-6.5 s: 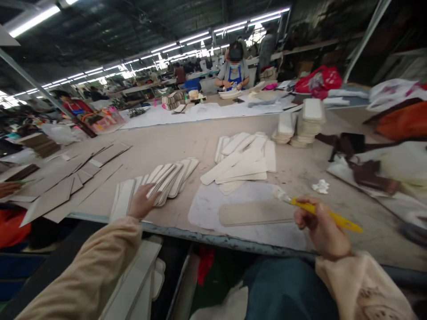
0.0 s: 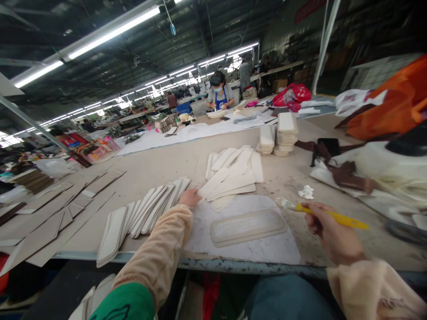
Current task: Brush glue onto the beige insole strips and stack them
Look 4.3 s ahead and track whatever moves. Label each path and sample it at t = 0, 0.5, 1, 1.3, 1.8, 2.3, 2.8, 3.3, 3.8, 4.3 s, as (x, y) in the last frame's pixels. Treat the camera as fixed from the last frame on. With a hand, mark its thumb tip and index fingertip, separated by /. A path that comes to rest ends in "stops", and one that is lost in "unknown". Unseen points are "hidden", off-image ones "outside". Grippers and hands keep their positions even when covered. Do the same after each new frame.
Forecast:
yellow glue brush: (319, 213) (326, 209) (305, 214) (285, 212) (283, 214) (284, 213) (282, 213) (281, 212) (260, 228) (289, 213)
white insert strip: (215, 181) (216, 181) (253, 222) (247, 223) (247, 225) (245, 227) (244, 226) (244, 226) (242, 226) (247, 226)
left hand: (200, 197)/(199, 192) (203, 193)/(204, 193) (226, 224)/(230, 220) (220, 224)/(219, 218) (221, 227)/(217, 223) (219, 226)/(217, 223) (219, 226)/(216, 223) (219, 225)/(216, 223) (219, 225)/(216, 223) (222, 222)/(220, 219)

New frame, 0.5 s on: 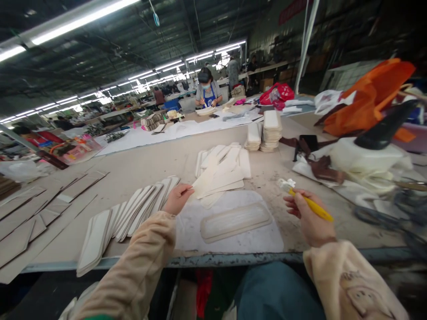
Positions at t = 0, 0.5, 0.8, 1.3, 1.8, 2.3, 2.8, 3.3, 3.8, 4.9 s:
yellow glue brush: (306, 200) (288, 206) (271, 205) (269, 207) (270, 206) (268, 206) (268, 206) (248, 222) (274, 206) (300, 205)
beige insole strip: (235, 221) (235, 221) (235, 221) (235, 221) (235, 221) (235, 221) (235, 221) (235, 221) (237, 223) (241, 211)
white insert strip: (206, 179) (242, 217) (236, 218) (236, 220) (235, 222) (234, 221) (233, 221) (232, 222) (236, 221) (239, 209)
left hand: (193, 191)/(194, 191) (215, 221)/(220, 216) (210, 221)/(209, 215) (211, 224)/(207, 220) (210, 223)/(207, 220) (209, 223)/(206, 220) (210, 222)/(206, 220) (209, 222)/(207, 220) (211, 219)/(210, 216) (205, 201)/(206, 198)
right hand: (297, 193)/(295, 193) (266, 206)/(279, 203) (256, 208)/(266, 203) (255, 210)/(264, 205) (260, 210)/(264, 205) (262, 211)/(262, 205) (262, 209)/(262, 205) (244, 232)/(243, 226) (263, 212)/(268, 206) (278, 202)/(291, 202)

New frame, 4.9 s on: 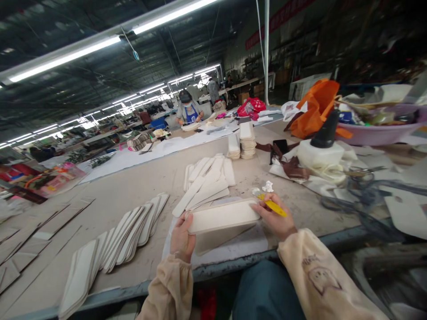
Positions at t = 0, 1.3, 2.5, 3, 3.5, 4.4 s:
yellow glue brush: (270, 204) (268, 204) (259, 208) (260, 210) (260, 213) (219, 227)
beige insole strip: (223, 218) (224, 224) (225, 232) (112, 219) (102, 236) (87, 263)
white insert strip: (223, 216) (224, 222) (224, 230) (110, 217) (101, 234) (86, 261)
left hand: (191, 214)/(192, 211) (191, 224)/(195, 225) (198, 234)/(198, 242) (93, 220)/(90, 232) unknown

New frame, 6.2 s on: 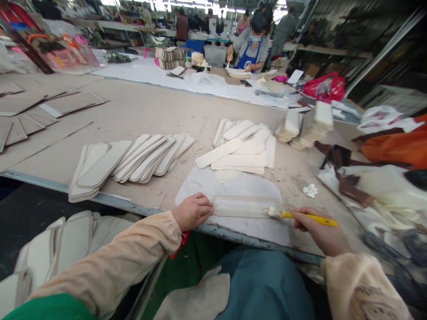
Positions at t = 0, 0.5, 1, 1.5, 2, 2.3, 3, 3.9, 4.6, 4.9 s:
yellow glue brush: (300, 217) (251, 211) (281, 214) (313, 219) (234, 223) (301, 220) (279, 219) (300, 212) (325, 224) (333, 222)
left hand: (213, 213)/(215, 213) (213, 213)/(215, 214) (213, 213)/(214, 214) (212, 212)/(214, 214) (212, 212)/(214, 214) (212, 212)/(214, 214) (212, 212)/(216, 214) (212, 212)/(215, 215) (212, 208)/(212, 208) (207, 165)/(207, 158)
right hand: (291, 211)/(291, 216) (245, 207)/(245, 211) (272, 210)/(271, 213) (300, 213)/(299, 213) (234, 219)/(231, 220) (293, 213)/(291, 215) (276, 215)/(271, 216) (293, 209)/(290, 209) (315, 216)/(311, 217) unknown

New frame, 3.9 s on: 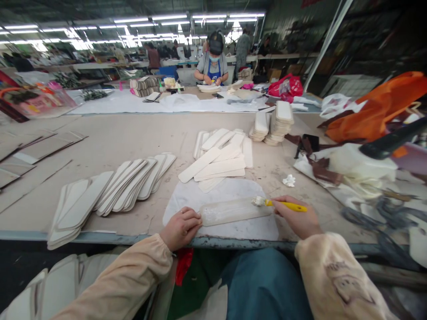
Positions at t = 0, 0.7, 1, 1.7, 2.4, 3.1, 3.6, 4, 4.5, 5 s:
yellow glue brush: (280, 204) (305, 211) (310, 207) (324, 198) (381, 228) (300, 201) (278, 199) (276, 201) stops
white insert strip: (199, 164) (199, 164) (203, 162) (193, 162) (211, 195) (244, 209) (238, 209) stops
left hand: (200, 225)/(204, 226) (200, 221)/(201, 221) (190, 178)/(189, 172) (186, 172)/(183, 173) (195, 200)/(191, 198) (220, 205)/(220, 206) (212, 210)/(209, 204) (212, 211)/(207, 206) stops
right hand: (273, 203)/(272, 204) (294, 205)/(292, 207) unknown

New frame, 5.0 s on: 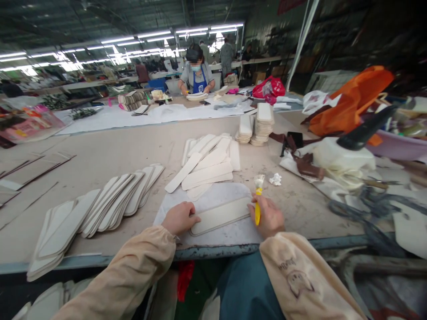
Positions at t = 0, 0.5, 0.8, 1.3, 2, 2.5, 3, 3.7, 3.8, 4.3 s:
yellow glue brush: (258, 202) (260, 204) (265, 199) (287, 201) (290, 201) (283, 201) (268, 200) (250, 216) (245, 219) (259, 216)
beige insole strip: (222, 217) (222, 217) (226, 214) (238, 208) (240, 211) (232, 214) (231, 217) stops
white insert strip: (222, 214) (222, 214) (226, 211) (238, 205) (240, 208) (232, 211) (231, 216) stops
left hand: (198, 218)/(193, 216) (197, 218)/(194, 215) (201, 213)/(197, 212) (196, 191)/(200, 194) (205, 206)/(204, 198) (202, 212)/(200, 203) (203, 221)/(201, 205) (230, 242)/(230, 220) (233, 244)/(233, 222) (240, 247)/(235, 221)
right hand: (250, 206)/(249, 203) (252, 206)/(253, 204) (252, 205)/(259, 199) (267, 198)/(280, 198) (270, 197)/(284, 199) (268, 199)/(278, 200) (258, 202)/(264, 200) (244, 219)/(245, 220) (242, 222)/(243, 225) (253, 219)/(254, 221)

